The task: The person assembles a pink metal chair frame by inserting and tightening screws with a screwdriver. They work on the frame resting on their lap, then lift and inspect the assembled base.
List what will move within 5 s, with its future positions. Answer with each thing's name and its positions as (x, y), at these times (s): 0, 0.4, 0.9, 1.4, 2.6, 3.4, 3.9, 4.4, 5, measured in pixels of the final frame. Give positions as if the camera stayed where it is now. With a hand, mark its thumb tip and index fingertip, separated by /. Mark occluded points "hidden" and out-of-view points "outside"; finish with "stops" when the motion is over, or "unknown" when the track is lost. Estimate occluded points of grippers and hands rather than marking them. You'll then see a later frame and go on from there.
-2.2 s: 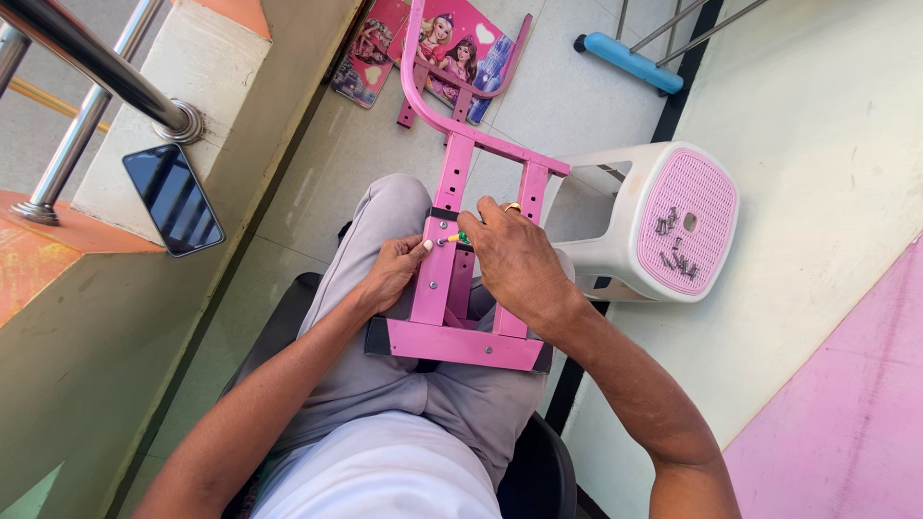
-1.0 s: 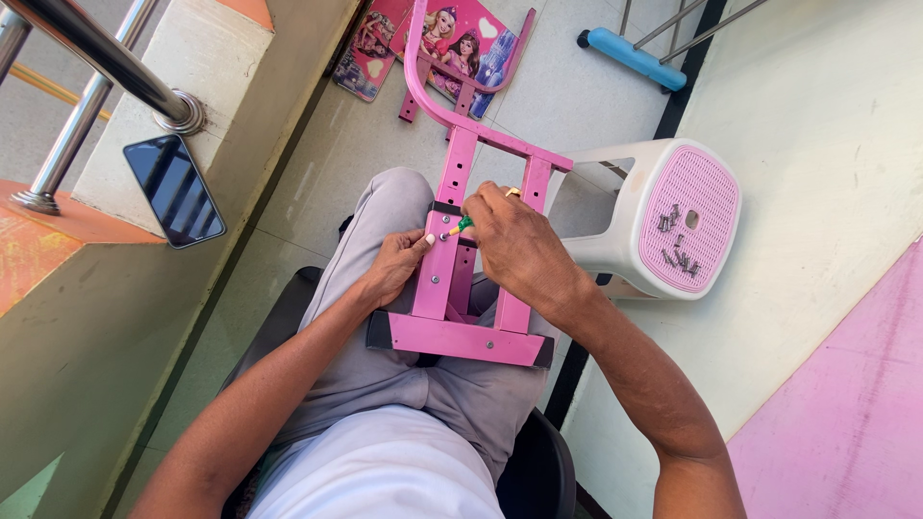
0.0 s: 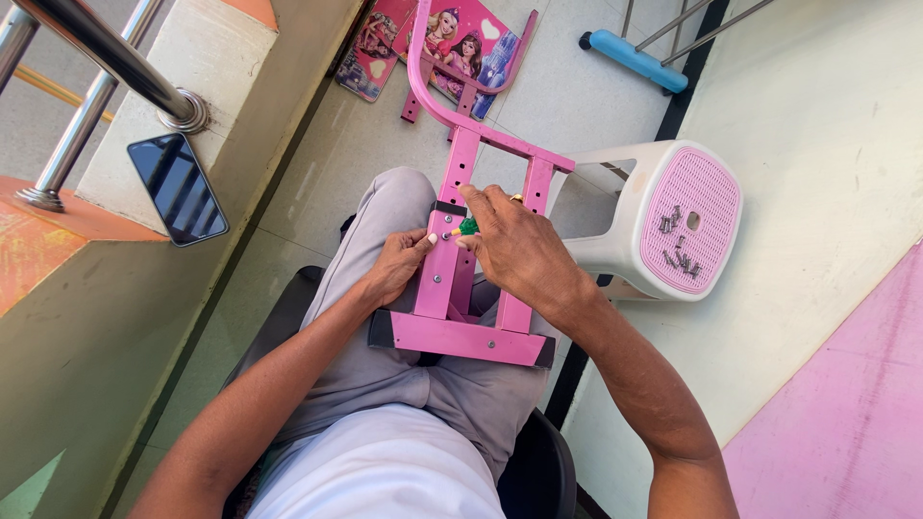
right hand: (460, 244)/(465, 193) (469, 218)/(495, 226) (491, 227)/(481, 217) (463, 228)/(471, 188) (469, 223)/(495, 231) (493, 238)/(476, 223) (468, 230)/(499, 217) (481, 235)/(490, 228) (477, 247)/(473, 215)

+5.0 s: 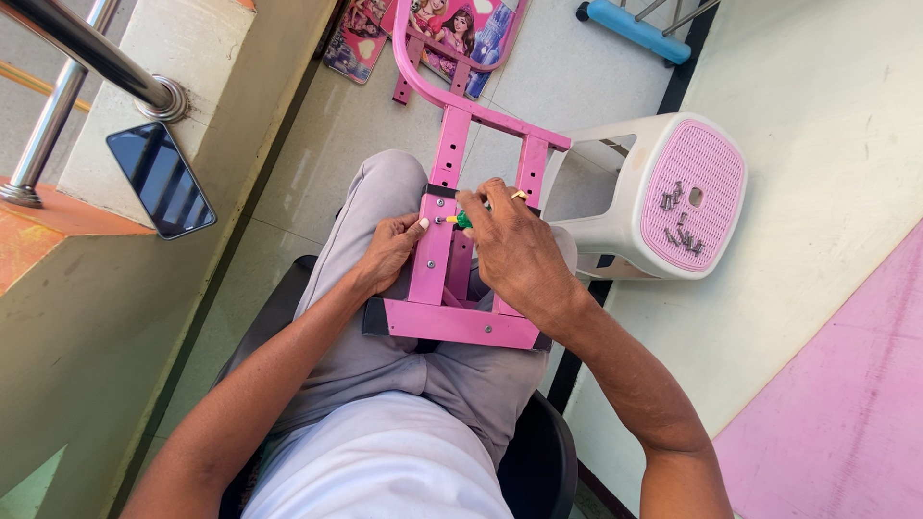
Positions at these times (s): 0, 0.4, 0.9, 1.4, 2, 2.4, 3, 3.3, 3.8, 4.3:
pink metal chair frame: (461, 229) (461, 228) (489, 217) (477, 216) (471, 210) (487, 209) (465, 216) stops
green and yellow screwdriver: (460, 219) (474, 220) (536, 203) (720, 207) (714, 201) (732, 185) (715, 207) stops
silver bolt: (438, 221) (440, 222) (439, 216) (439, 216) (439, 216) (439, 216) (433, 228) (434, 227) (435, 226) (464, 199)
left hand: (427, 219)/(443, 225) (429, 221)/(443, 225) (428, 223)/(441, 225) (407, 225)/(417, 232) (398, 221)/(408, 226) (416, 216)/(428, 220) (420, 224)/(436, 229) stops
right hand: (469, 233)/(464, 199) (491, 227)/(487, 220) (563, 223)/(562, 200) (732, 227)/(737, 224) (711, 221)/(722, 222) (727, 198)/(730, 195) (428, 232)/(436, 221) (433, 231)/(435, 223) (431, 232)/(431, 221) (472, 195)/(473, 195)

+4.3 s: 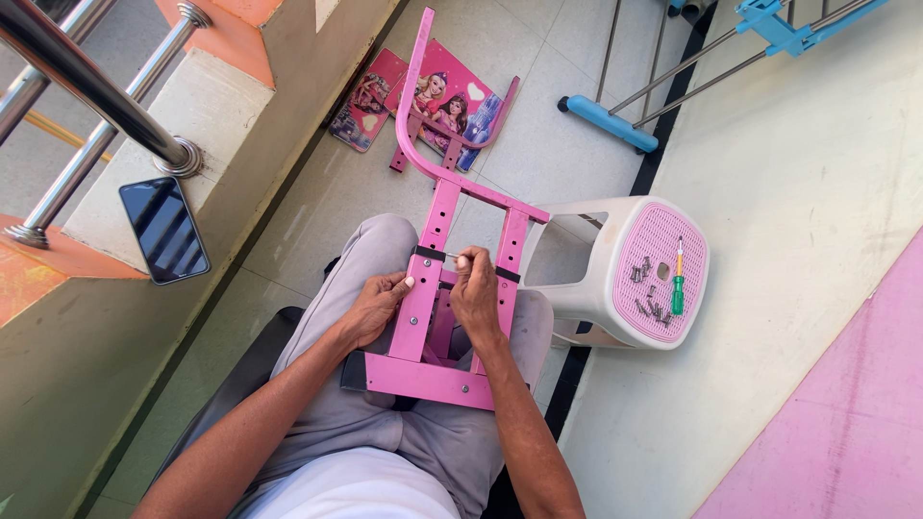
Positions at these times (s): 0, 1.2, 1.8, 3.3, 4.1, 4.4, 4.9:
silver bolt: (453, 257) (449, 263) (435, 296) (439, 305) (446, 309) stops
small metal nut: hidden (390, 274) (422, 290) (434, 300) (443, 307) stops
left hand: (413, 278)/(429, 281) (383, 276)/(392, 268) (418, 291)/(426, 283) (429, 303)/(434, 292) (440, 314)/(442, 302) (442, 313)/(447, 301) (443, 322)/(446, 290)
right hand: (460, 253)/(461, 253) (458, 260)/(461, 261) (437, 298)/(443, 290) (448, 305)/(442, 312) (457, 308)/(440, 314) stops

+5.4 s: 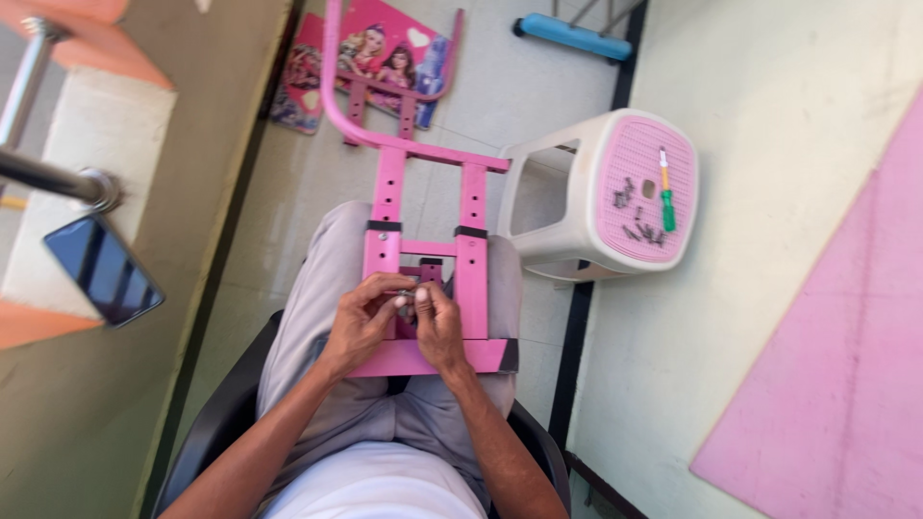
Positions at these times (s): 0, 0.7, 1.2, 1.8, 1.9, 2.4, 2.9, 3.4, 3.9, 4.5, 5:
green and yellow screwdriver: (666, 187) (666, 187) (666, 187) (672, 196) (677, 195) (606, 181) (449, 252) (406, 253) (419, 258) (411, 248) (395, 239)
silver bolt: (411, 294) (621, 184) hidden hidden hidden hidden hidden hidden hidden hidden hidden
small metal nut: (407, 294) (626, 184) hidden hidden hidden hidden hidden hidden hidden hidden hidden
silver bolt: (382, 236) (382, 236) (382, 236) (382, 236) (382, 236) (382, 236) (382, 236) (387, 248) (394, 249) stops
left hand: (402, 299)/(411, 280) (393, 301)/(400, 278) (390, 299)/(394, 283) (374, 216)/(371, 208) (377, 219)/(375, 214) (378, 222)/(386, 228) (370, 242)/(386, 238) (369, 242)/(384, 236) (375, 241)/(389, 250) stops
right hand: (418, 288)/(407, 301) (620, 186)/(623, 187) (642, 178)/(656, 180) (672, 212)/(684, 207) (680, 209)/(690, 205) (611, 201)/(616, 200) (465, 271)/(471, 250) (415, 264)/(427, 257) (429, 271)/(437, 253) (420, 260)/(428, 247) (382, 240)/(407, 220)

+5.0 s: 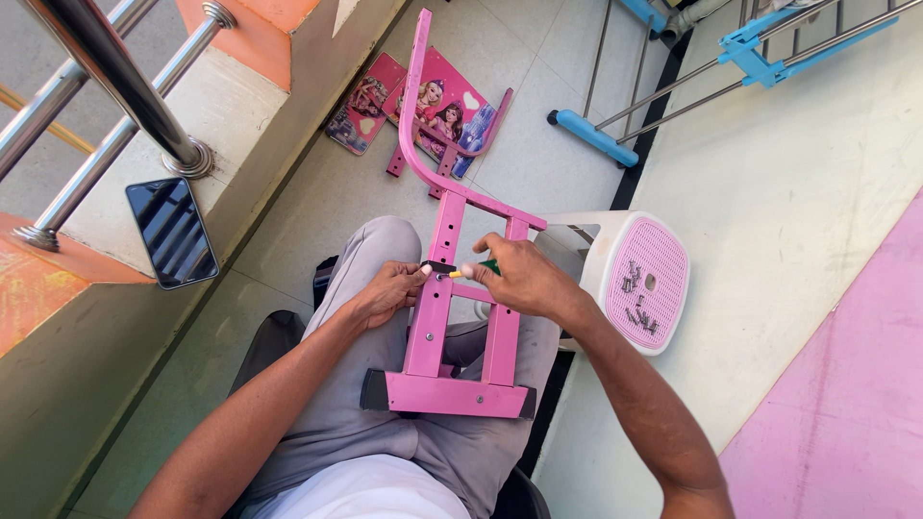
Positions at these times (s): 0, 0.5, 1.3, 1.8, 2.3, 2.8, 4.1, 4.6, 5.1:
right hand: (464, 270)/(480, 258) (473, 273)/(503, 286) (472, 280)/(497, 282) (480, 280)/(499, 280) (481, 282)/(495, 283) (484, 271)/(506, 283) (480, 274)/(497, 291) (492, 282)/(507, 283) (479, 288)/(494, 277)

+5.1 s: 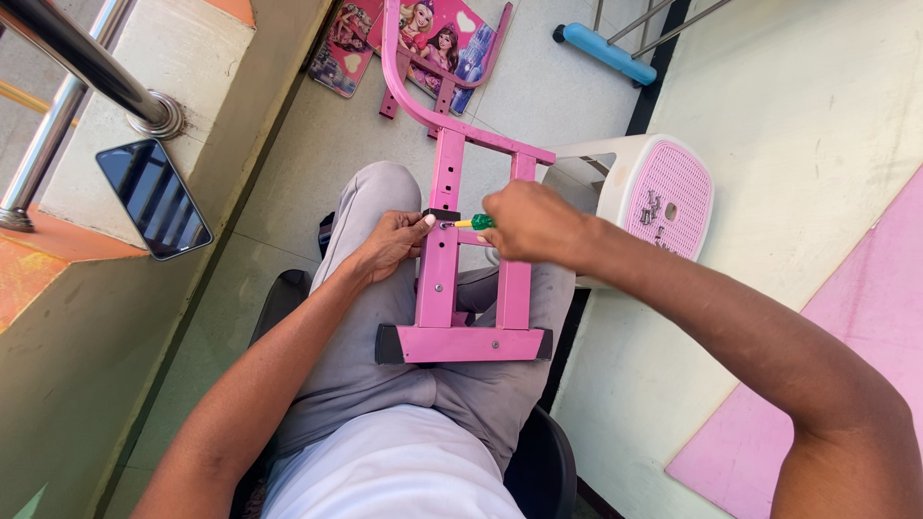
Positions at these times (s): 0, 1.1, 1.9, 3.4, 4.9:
right hand: (487, 238)/(502, 225) (485, 234)/(500, 223) (499, 234)/(507, 223) (487, 214)/(499, 214) (474, 230)/(492, 212)

